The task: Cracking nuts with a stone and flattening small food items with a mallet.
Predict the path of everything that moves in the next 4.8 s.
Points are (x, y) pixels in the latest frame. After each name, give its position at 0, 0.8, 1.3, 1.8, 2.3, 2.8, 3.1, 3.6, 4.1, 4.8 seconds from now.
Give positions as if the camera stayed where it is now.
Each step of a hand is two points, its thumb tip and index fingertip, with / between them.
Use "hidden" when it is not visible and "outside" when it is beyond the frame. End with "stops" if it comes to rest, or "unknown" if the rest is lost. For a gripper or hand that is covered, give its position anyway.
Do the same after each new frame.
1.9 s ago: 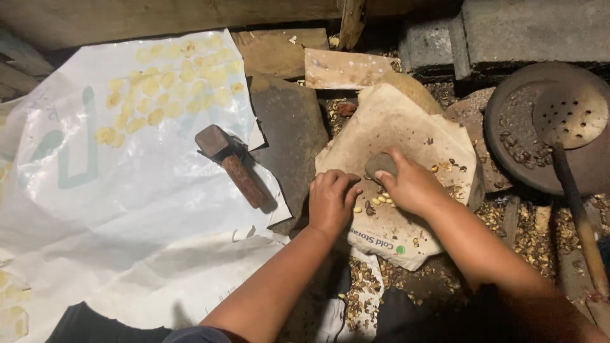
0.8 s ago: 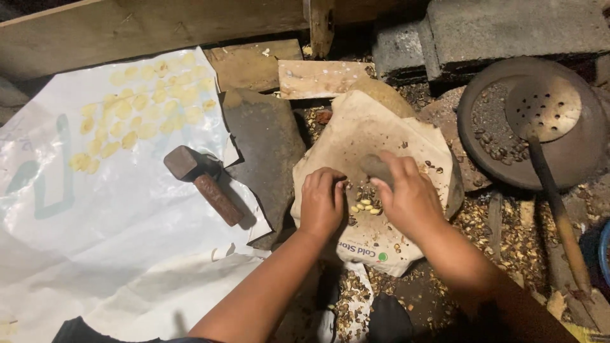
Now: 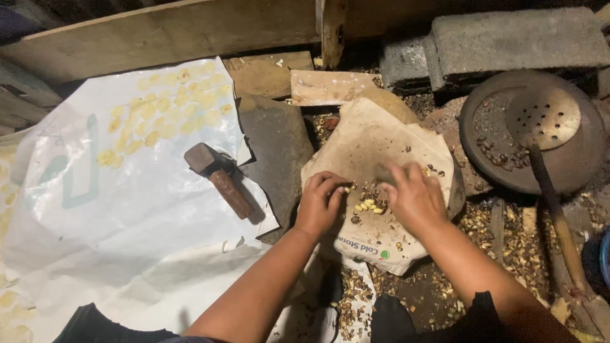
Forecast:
round grey stone: (386, 173) (416, 165) stops
square-headed mallet with wooden handle: (218, 177) (218, 177) (218, 177) (218, 177) (218, 177) (218, 177) (218, 177) (218, 177) (239, 141) (216, 108)
handful of pale yellow nut kernels: (368, 206) (368, 206) (381, 210) (398, 204) (377, 208) (366, 212) (346, 216) (91, 163) (207, 139) (189, 143)
left hand: (343, 190)/(347, 183) (337, 191)/(340, 188) (346, 218)/(346, 214) (341, 204)/(344, 199) (320, 192)/(333, 196) (325, 200)/(341, 195) (343, 198)/(357, 200) (61, 138)/(98, 137) (210, 140)/(208, 139) (191, 146)/(189, 142)
right hand: (389, 184)/(387, 161) (373, 203)/(374, 197) (383, 217)/(381, 206) (391, 213)/(391, 204) (374, 215)/(377, 208) (363, 223)/(358, 209) (412, 201)/(405, 186) (217, 198)/(233, 185) (233, 161)/(258, 152) (208, 126)/(237, 126)

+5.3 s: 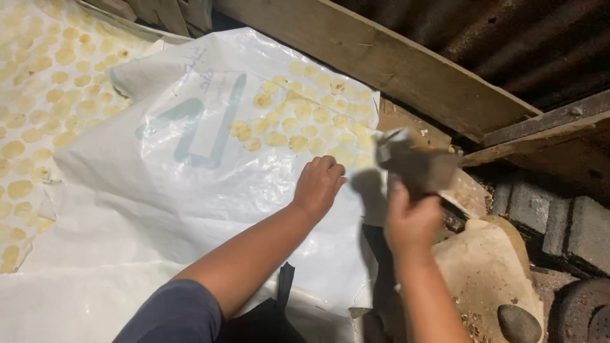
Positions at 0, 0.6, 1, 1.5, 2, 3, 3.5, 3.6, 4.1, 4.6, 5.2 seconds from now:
square-headed mallet with wooden handle: (417, 179) (379, 172) (371, 162) (366, 155) (331, 163) (310, 161) (307, 163) (310, 165) (307, 149) (288, 153) (285, 134)
white plastic sheet with teal logo: (238, 176) (237, 176) (235, 173) (226, 178) (226, 177) (224, 186) (223, 181) stops
left hand: (345, 179)/(342, 174) (327, 176)/(323, 171) (307, 178)/(313, 171) (302, 168)/(299, 146) (289, 176)/(297, 168) (272, 173)/(276, 162) (272, 171)/(272, 158) (275, 188)/(271, 166) (267, 161)/(275, 151) (252, 175)/(250, 159) (260, 160)/(260, 159)
right hand: (389, 182)/(403, 188) (362, 186)/(377, 188) (353, 182)/(368, 190) (342, 173)/(352, 177) (326, 174)/(345, 179) (309, 173)/(326, 181) (319, 173)/(331, 175) (309, 176)/(326, 180) (304, 168)/(324, 177) (290, 171)/(310, 173) (288, 153)/(305, 162)

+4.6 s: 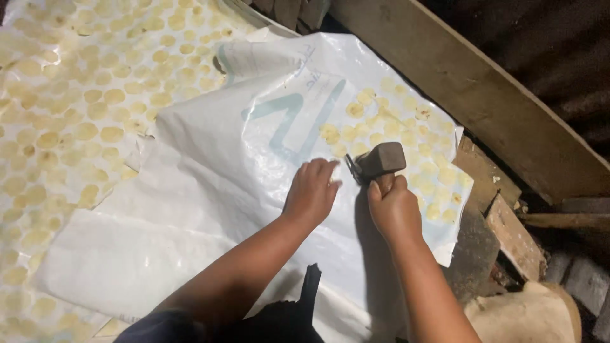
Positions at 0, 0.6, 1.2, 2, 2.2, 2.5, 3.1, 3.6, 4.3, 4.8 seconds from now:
square-headed mallet with wooden handle: (382, 171) (400, 155) (384, 166) (384, 167) (384, 176) (395, 270) (394, 286) stops
white plastic sheet with teal logo: (300, 176) (302, 178) (298, 174) (297, 177) (298, 177) (311, 179) outside stops
left hand: (337, 180)/(338, 164) (345, 167)/(345, 166) (333, 163)/(329, 135) (333, 160)/(325, 133) (331, 161)/(324, 135) (328, 146)/(323, 125) (294, 179)/(299, 149) outside outside outside
right hand: (374, 187)/(391, 194) (390, 172)/(400, 185) (377, 186)/(394, 195) (380, 181)/(396, 189) (375, 199)/(391, 207) (379, 285)/(402, 281) outside outside outside outside

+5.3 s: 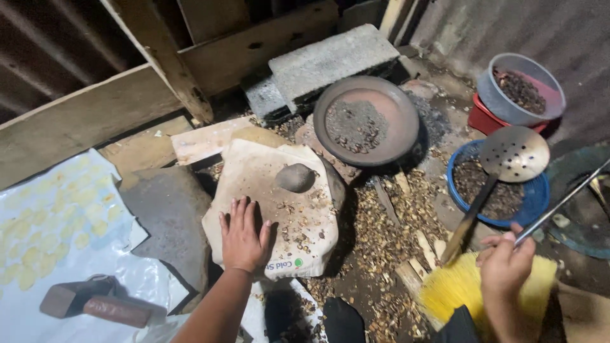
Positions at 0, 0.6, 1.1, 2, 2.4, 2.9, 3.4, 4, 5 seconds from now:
round grey stone: (295, 178) (295, 178) (295, 178) (295, 178) (295, 178) (295, 178) (295, 178) (295, 178) (289, 205)
wire spider skimmer: (583, 186) (378, 120) (376, 121) (368, 140) (382, 136) (393, 134) (352, 144) (365, 130) (354, 134)
left hand: (270, 223)/(253, 203) (272, 224)/(256, 205) (270, 225)/(253, 205) (320, 261)/(324, 234) (269, 220)/(255, 196) (307, 255)/(304, 221) (280, 213)/(242, 185) (262, 212)/(260, 205) (251, 222)/(247, 213)
right hand: (512, 236)/(513, 228) (414, 198)/(416, 174) (431, 194)/(425, 170) (429, 204)/(427, 190) (437, 204)/(435, 186) (445, 203)/(444, 187) (438, 222)/(432, 201) (405, 186)/(402, 168) (279, 217)/(283, 196)

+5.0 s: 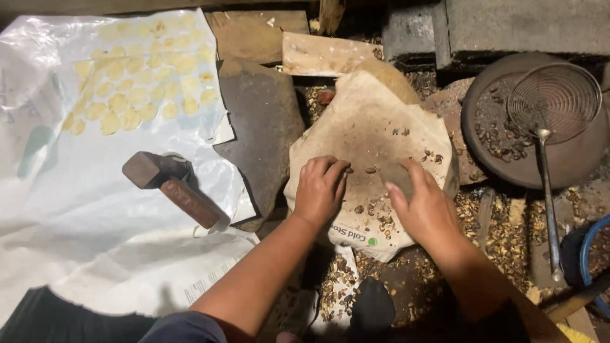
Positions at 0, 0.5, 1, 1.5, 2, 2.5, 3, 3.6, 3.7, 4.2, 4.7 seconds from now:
round grey stone: (396, 177) (383, 165) (359, 167) (370, 170) (363, 159) (346, 167) (366, 170) (352, 164) (359, 166) (345, 156) (401, 153)
left hand: (348, 176)/(348, 165) (349, 174)/(349, 168) (340, 179)/(340, 164) (348, 173)/(343, 165) (332, 171)/(332, 159) (329, 177)/(329, 160) (338, 172)/(336, 168) (331, 169)/(328, 164) (334, 169)/(330, 164) (330, 171)/(324, 161) (327, 209)/(322, 197)
right hand: (386, 189)/(398, 166) (375, 171)/(381, 149) (358, 179)/(364, 155) (363, 180)/(367, 156) (357, 168)/(364, 144) (341, 179)/(347, 153) (357, 179)/(362, 155) (350, 175)/(355, 150) (353, 176)/(355, 152) (343, 165)/(344, 142) (386, 173)/(389, 144)

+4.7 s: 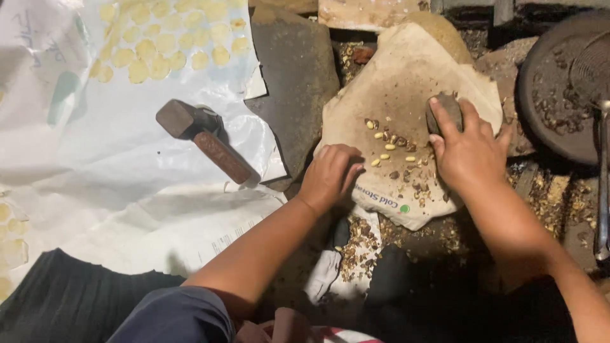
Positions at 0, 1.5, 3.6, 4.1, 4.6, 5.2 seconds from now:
left hand: (363, 168)/(357, 157) (361, 234)/(361, 231) (343, 218)/(332, 210) (326, 250)/(327, 246) (326, 245)/(320, 247) (352, 189)/(344, 198)
right hand: (429, 134)/(436, 102) (429, 227)/(431, 234) unknown

